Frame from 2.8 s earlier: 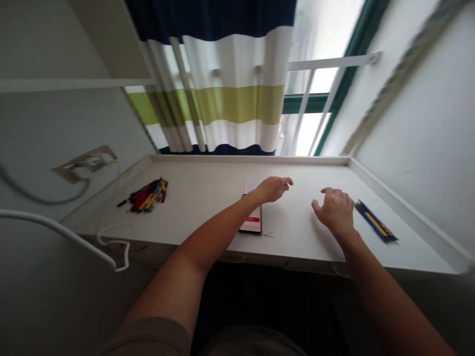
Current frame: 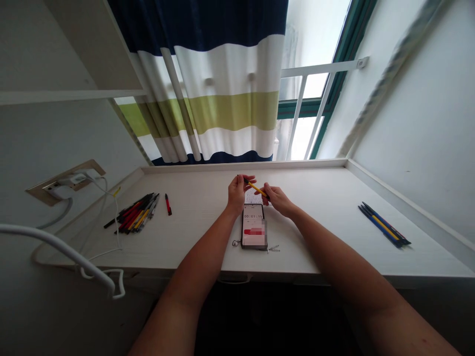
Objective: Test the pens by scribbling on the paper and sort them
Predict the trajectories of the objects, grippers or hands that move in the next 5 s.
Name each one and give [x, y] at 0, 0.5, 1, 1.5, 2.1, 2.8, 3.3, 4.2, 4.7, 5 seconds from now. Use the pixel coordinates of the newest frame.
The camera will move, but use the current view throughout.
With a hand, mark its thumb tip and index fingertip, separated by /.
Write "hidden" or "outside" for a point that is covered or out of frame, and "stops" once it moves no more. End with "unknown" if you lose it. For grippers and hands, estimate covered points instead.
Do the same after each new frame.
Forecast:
yellow pen with black grip: [257, 189] [251, 191] [261, 189] [267, 187] [275, 188] [272, 192] [283, 194] [295, 194] stops
left hand: [241, 172]/[248, 178] [245, 174]/[251, 181] [248, 175]/[253, 182] [250, 176]/[256, 181] [243, 177]/[245, 179] [254, 193]/[255, 193] [247, 196]/[248, 197] [238, 190]/[238, 186] [246, 195]/[247, 197] [248, 195]/[249, 196]
right hand: [261, 184]/[259, 196] [255, 194]/[258, 198] [257, 189]/[258, 197] [258, 188]/[260, 195] [264, 190]/[264, 192] [261, 193]/[259, 193] [272, 195]/[269, 196] [279, 184]/[278, 182] [266, 195]/[264, 198] [264, 195]/[262, 197]

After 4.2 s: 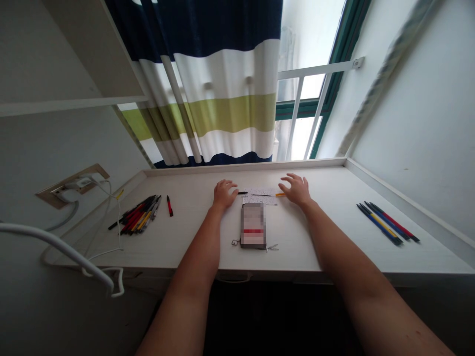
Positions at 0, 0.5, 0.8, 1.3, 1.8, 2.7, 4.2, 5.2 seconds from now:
yellow pen with black grip: [281, 195] [281, 195] [281, 195] [281, 195] [281, 195] [266, 195] stops
left hand: [237, 191]/[238, 187] [246, 196]/[247, 197] [247, 196]/[248, 197] [246, 195]/[247, 196] [248, 196]/[249, 197] [251, 194]/[252, 195] [245, 191]/[247, 190] [247, 192]/[250, 191]
right hand: [278, 184]/[277, 182] [265, 196]/[263, 198] [263, 196]/[261, 198] [263, 195]/[262, 197] [264, 191]/[262, 192] [266, 196]/[263, 197] [270, 192]/[267, 192] [270, 192]/[267, 192]

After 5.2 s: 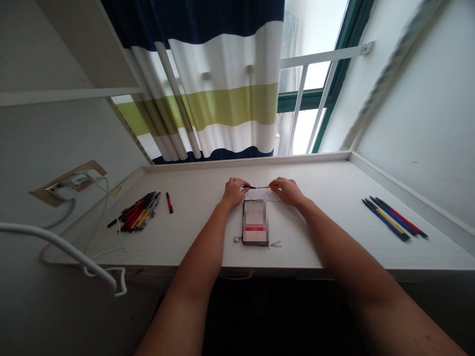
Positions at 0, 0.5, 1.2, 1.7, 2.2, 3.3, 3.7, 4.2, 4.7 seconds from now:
yellow pen with black grip: [270, 187] [269, 187] [263, 185] [262, 186] [263, 187] [262, 188] [263, 189] [264, 182] [271, 176]
left hand: [248, 188]/[251, 187] [249, 189]/[252, 188] [255, 188]/[257, 186] [256, 188]/[256, 185] [257, 188]/[256, 185] [258, 189]/[257, 185] [259, 189]/[257, 186] [257, 183]/[255, 181] [258, 181]/[256, 180]
right hand: [272, 187]/[268, 188] [273, 187]/[268, 188] [266, 188]/[262, 188] [263, 189]/[261, 188] [263, 188]/[263, 190] [262, 188]/[264, 192] [263, 187]/[266, 193] [266, 179]/[269, 180] [288, 162]/[275, 167]

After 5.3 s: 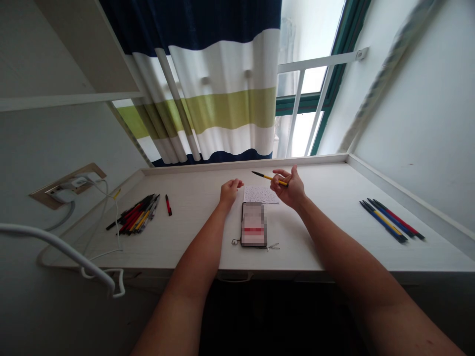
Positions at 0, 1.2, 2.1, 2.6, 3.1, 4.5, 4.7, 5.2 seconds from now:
yellow pen with black grip: [272, 179] [267, 186] [269, 183] [278, 184] [277, 185] [279, 185] [280, 185] [269, 183]
left hand: [239, 178]/[242, 183] [252, 189]/[254, 180] [260, 191]/[260, 188] [250, 196]/[250, 189] [250, 196]/[249, 189] [252, 203]/[256, 190] [251, 199]/[255, 192] [256, 193]/[257, 187]
right hand: [296, 161]/[275, 172] [282, 165]/[272, 179] [261, 180]/[260, 181] [267, 186]/[268, 192] [265, 187]/[267, 194] [273, 181]/[281, 169] [273, 180]/[281, 169] [270, 177]/[281, 176]

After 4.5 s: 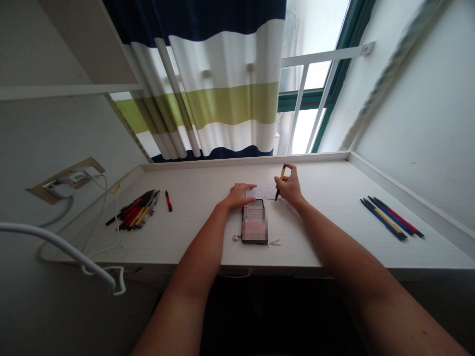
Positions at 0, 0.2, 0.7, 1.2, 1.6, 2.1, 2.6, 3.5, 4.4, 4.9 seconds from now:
yellow pen with black grip: [281, 182] [281, 182] [271, 179] [259, 190] [262, 185] [331, 216] [383, 208] hidden [383, 222] [383, 222]
red pen with black grip: [168, 201] [168, 201] [168, 201] [168, 201] [168, 201] [168, 201] [168, 201] [168, 201] [250, 184] [253, 188]
smartphone with lit screen: [254, 222] [254, 222] [254, 222] [254, 222] [254, 222] [254, 222] [254, 222] [254, 222] [252, 222] [256, 231]
left hand: [253, 199]/[257, 187] [252, 195]/[256, 188] [257, 190]/[258, 184] [257, 182]/[254, 173] [261, 183]/[259, 175] [315, 227]/[324, 209] [381, 244]/[375, 212] [161, 216]/[167, 213] [240, 193]/[245, 198] [246, 197]/[249, 200]
right hand: [274, 177]/[282, 165] [274, 177]/[282, 166] [271, 173]/[282, 173] [257, 194]/[257, 189] [257, 189]/[257, 186] [325, 219]/[325, 220] [376, 216]/[369, 217] [181, 209]/[184, 208] [259, 190]/[257, 194] [265, 192]/[263, 196]

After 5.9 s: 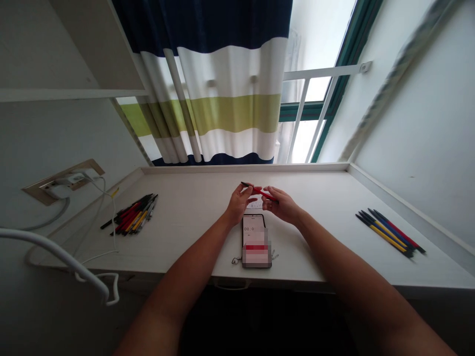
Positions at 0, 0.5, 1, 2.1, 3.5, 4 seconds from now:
red pen with black grip: [259, 192] [256, 197] [259, 195] [255, 194] [263, 196] [273, 195]
left hand: [252, 185]/[252, 187] [247, 182]/[250, 186] [251, 183]/[258, 189] [247, 181]/[253, 189] [248, 183]/[252, 187] [248, 195]/[246, 193]
right hand: [267, 187]/[263, 192] [258, 198]/[256, 208] [260, 195]/[259, 207] [254, 194]/[254, 205] [257, 198]/[262, 198] [271, 193]/[269, 196]

